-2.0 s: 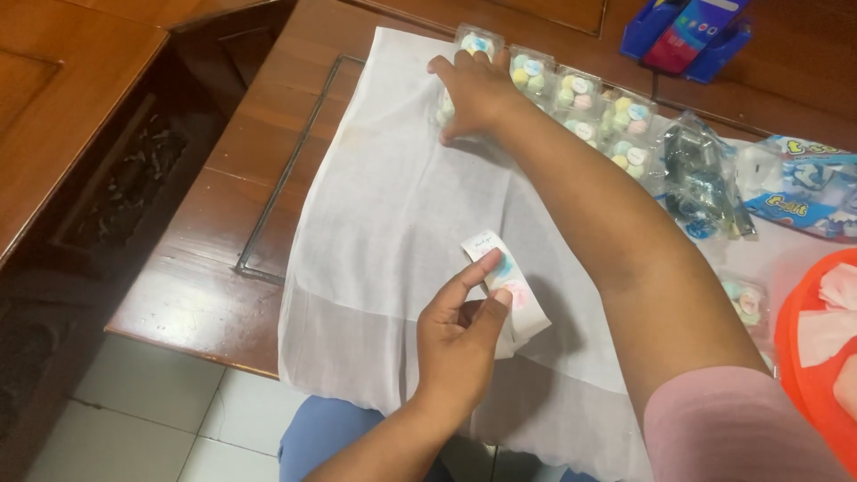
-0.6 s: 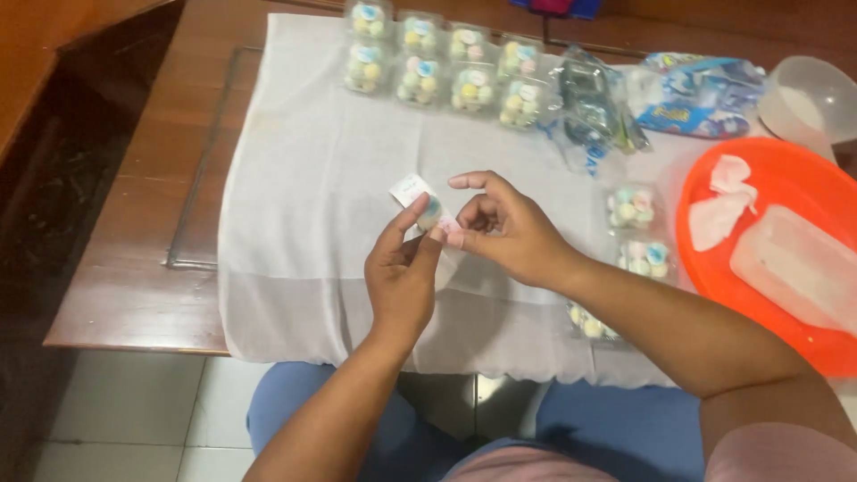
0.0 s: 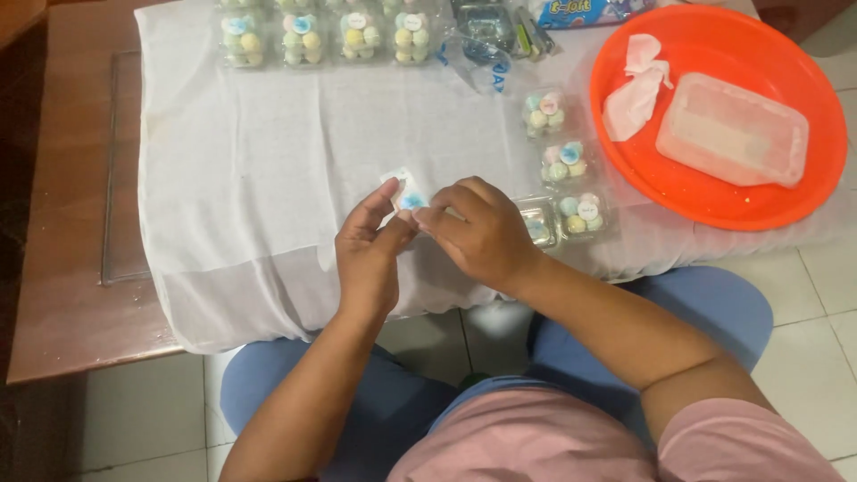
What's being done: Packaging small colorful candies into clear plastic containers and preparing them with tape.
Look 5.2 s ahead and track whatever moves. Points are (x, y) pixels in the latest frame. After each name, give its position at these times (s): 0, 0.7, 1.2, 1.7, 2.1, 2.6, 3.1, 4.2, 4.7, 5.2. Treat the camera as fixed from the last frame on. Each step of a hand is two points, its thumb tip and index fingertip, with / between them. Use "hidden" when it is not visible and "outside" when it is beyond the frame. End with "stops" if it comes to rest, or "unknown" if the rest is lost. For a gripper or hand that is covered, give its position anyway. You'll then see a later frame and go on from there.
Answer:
roll of round stickers: (408, 195) (357, 180) (359, 181) (357, 180) (354, 180) (350, 174) (353, 175) (379, 192) (411, 190) (409, 195)
white sticker backing strip: (329, 254) (380, 227) (380, 228) (381, 225) (380, 224) (376, 216) (381, 219) (398, 230) (335, 257) (336, 264)
clear candy container: (580, 214) (580, 216) (580, 217) (575, 218) (510, 145) (423, 90) (430, 85) stops
left hand: (409, 215)/(391, 182) (359, 195)/(335, 163) (360, 195)/(338, 162) (359, 195)/(337, 163) (357, 195)/(333, 163) (354, 192)/(339, 157) (358, 193)/(342, 161) (383, 207)/(361, 175) (420, 214)/(396, 176) (415, 215)/(404, 181)
right hand: (415, 217)/(421, 216) (541, 265)/(494, 201) (598, 247)/(565, 167) (587, 257)/(557, 168) (519, 176)/(475, 85) (438, 129)/(391, 34) (429, 109)/(396, 19) (586, 223)/(591, 208) (434, 227)/(444, 207) (425, 222)/(433, 224)

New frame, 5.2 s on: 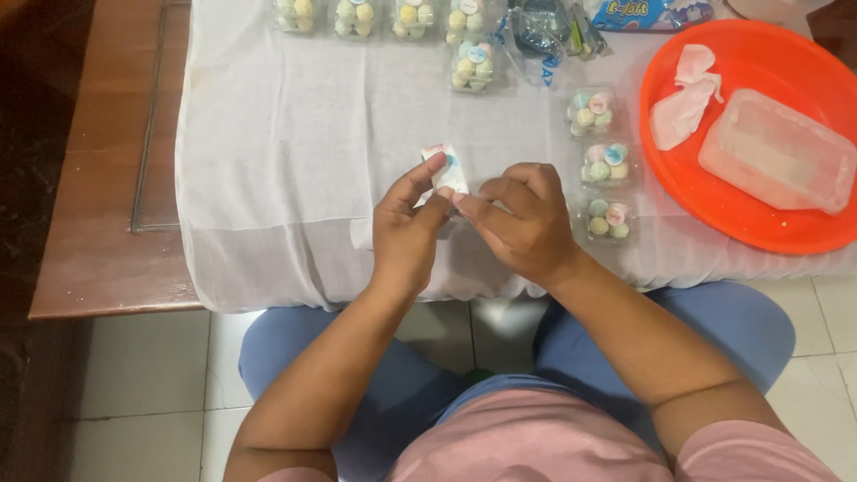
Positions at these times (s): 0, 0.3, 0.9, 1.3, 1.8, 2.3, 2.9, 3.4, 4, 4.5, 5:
roll of round stickers: (443, 171) (435, 173) (413, 162) (413, 161) (411, 161) (416, 162) (404, 159) (333, 136) (310, 123) stops
white sticker backing strip: (362, 234) (453, 214) (437, 215) (437, 215) (435, 213) (440, 214) (433, 216) (384, 200) (361, 193) stops
clear candy container: (607, 218) (607, 218) (607, 218) (607, 218) (607, 218) (607, 218) (609, 233) (421, 180) (383, 137) (400, 79) (397, 74)
clear candy container: (549, 217) (549, 217) (549, 217) (549, 217) (548, 231) (615, 216) (609, 217) (418, 159) (379, 125) (396, 68) (394, 62)
left hand: (446, 193)/(438, 157) (435, 190)/(423, 154) (417, 179)/(404, 144) (416, 178)/(404, 143) (414, 179)/(400, 144) (420, 180)/(407, 144) (408, 177)/(391, 142) (342, 156)/(315, 121) (324, 145)/(296, 108) (330, 149)/(312, 111) (332, 150)/(314, 114)
right hand: (458, 199)/(466, 202) (479, 228)/(481, 230) (566, 211)/(565, 208) (555, 257)/(552, 202) (548, 265)/(530, 214) (599, 251)/(605, 192) (580, 235)/(622, 201) (414, 182)/(423, 135) (409, 157)/(355, 96) (414, 102)/(369, 29) (393, 94)/(372, 9)

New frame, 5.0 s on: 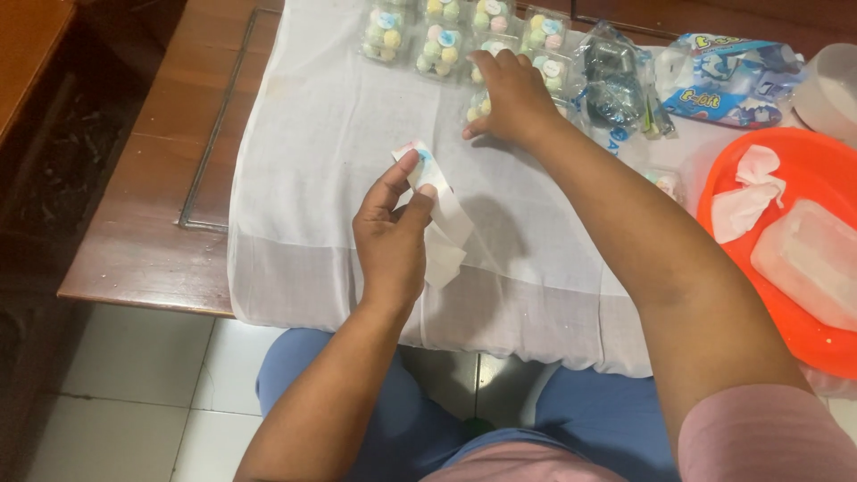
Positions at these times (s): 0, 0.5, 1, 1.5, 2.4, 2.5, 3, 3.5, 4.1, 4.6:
roll of round stickers: (420, 169) (424, 169) (420, 167) (422, 168) (425, 172) (425, 174) (469, 194) (486, 220) (484, 218) (444, 200)
white sticker backing strip: (446, 246) (449, 246) (447, 245) (447, 246) (448, 249) (449, 251) (479, 263) (495, 286) (495, 288) (469, 278)
clear candy container: (663, 241) (663, 241) (663, 241) (663, 241) (663, 241) (663, 241) (663, 241) (663, 241) (680, 189) (652, 161)
left hand: (430, 197)/(419, 159) (433, 197)/(421, 157) (432, 196)/(420, 157) (432, 197)/(420, 157) (434, 199)/(423, 161) (435, 199)/(423, 161) (479, 227)/(467, 189) (486, 239)/(479, 203) (484, 241)/(480, 204) (448, 228)/(439, 186)
right hand: (472, 139)/(473, 58) (459, 149)/(449, 109) (483, 145)/(456, 79) (480, 132)/(439, 92) (480, 145)/(465, 98) (476, 143)/(466, 91) (489, 230)/(520, 166) (614, 242)/(659, 212) (667, 194)/(738, 140) (633, 179)/(685, 112)

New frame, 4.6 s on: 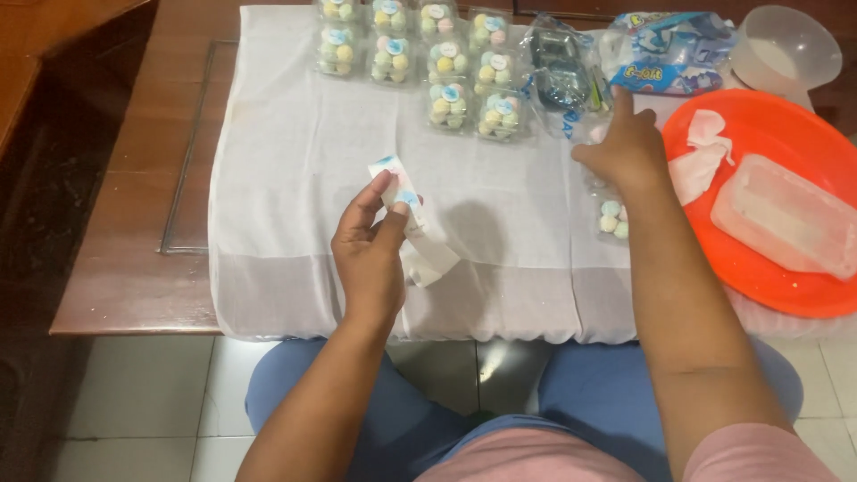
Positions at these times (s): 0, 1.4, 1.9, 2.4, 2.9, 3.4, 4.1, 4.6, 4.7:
roll of round stickers: (395, 187) (401, 192) (393, 186) (391, 186) (410, 188) (414, 191) (376, 180) (416, 195) (430, 203)
white sticker backing strip: (428, 258) (432, 261) (421, 256) (419, 253) (432, 248) (434, 251) (417, 259) (429, 268) (444, 266)
clear candy container: (601, 137) (476, 192) (408, 160) (372, 141) (370, 124) (385, 111) stops
clear candy container: (599, 151) (478, 205) (422, 176) (375, 152) (373, 137) (384, 123) hidden hidden hidden
left hand: (402, 213)/(390, 176) (406, 213)/(390, 179) (405, 209)/(388, 174) (402, 208)/(388, 174) (420, 211)/(412, 177) (422, 219)/(416, 181) (385, 197)/(370, 164) (420, 213)/(406, 182) (432, 218)/(420, 187)
right hand: (582, 154)/(620, 86) (501, 240)/(463, 175) (424, 193)/(415, 147) (365, 166)/(358, 124) (384, 151)/(355, 109) (383, 124)/(376, 87) (409, 140)/(397, 121) (442, 232)/(434, 221) (449, 236)/(443, 230)

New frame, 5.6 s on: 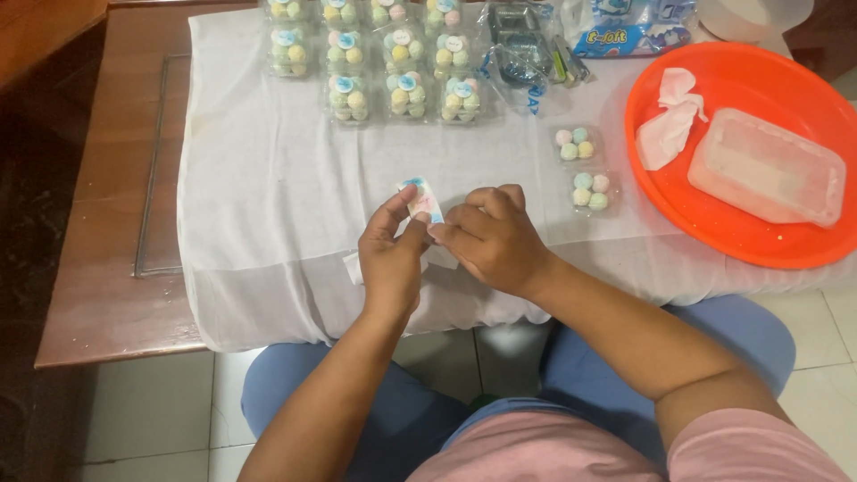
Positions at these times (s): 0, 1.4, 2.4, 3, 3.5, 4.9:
roll of round stickers: (420, 202) (401, 196) (411, 195) (404, 198) (405, 196) (396, 198)
clear candy container: (591, 191) (591, 191) (591, 191) (591, 191) (591, 191) (567, 156)
left hand: (423, 218)/(413, 188) (406, 209)/(393, 180) (415, 213)/(410, 179) (403, 214)/(393, 182) stops
right hand: (429, 231)/(440, 235) (541, 145)/(559, 118) (430, 213)/(439, 231) (614, 187)/(613, 180) (596, 174)/(601, 173) (578, 178)/(551, 105)

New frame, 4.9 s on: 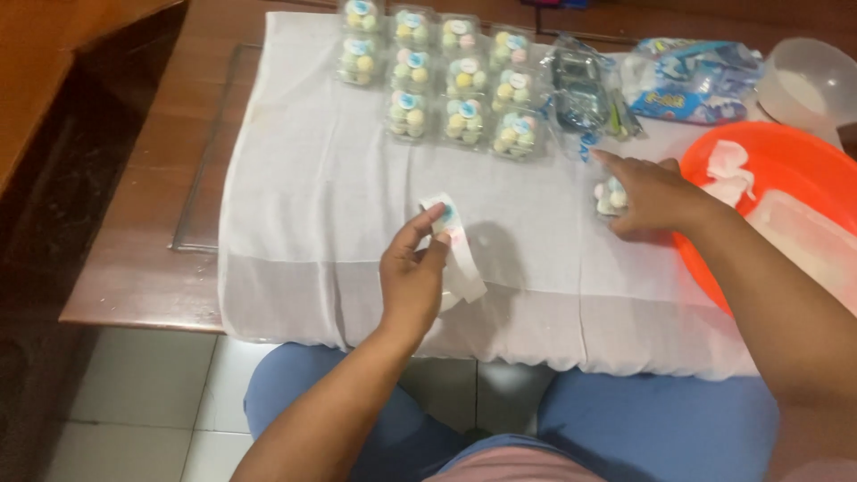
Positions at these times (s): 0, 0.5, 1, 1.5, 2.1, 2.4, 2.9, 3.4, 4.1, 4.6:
roll of round stickers: (443, 224) (464, 235) (469, 238) (410, 180) (531, 249) (590, 289) (602, 290) (613, 273) (563, 201) (513, 212)
white sticker backing strip: (463, 281) (394, 278) (395, 282) (433, 255) (399, 294) (431, 305) (480, 302) (492, 300) (573, 294) (596, 291)
clear candy container: (612, 195) (343, 93) (345, 107) stops
clear candy container: (612, 209) (341, 105) (342, 117) hidden hidden hidden hidden hidden hidden hidden
left hand: (446, 238)/(442, 205) (471, 252)/(476, 224) (472, 255)/(483, 226) (413, 200)/(407, 166) (517, 268)/(497, 204) (584, 313)/(607, 269) (616, 316)/(621, 277) (615, 277)/(604, 282) (572, 207)/(570, 213) (578, 311)/(558, 277)
right hand: (616, 230)/(600, 156) (353, 126)/(326, 51) (351, 134)/(329, 77) (410, 121)/(416, 136) (546, 262)/(543, 264) (603, 294)/(597, 273) (622, 292)/(624, 293) (625, 289)/(624, 293) (679, 246)/(677, 261) (730, 223)/(721, 235)

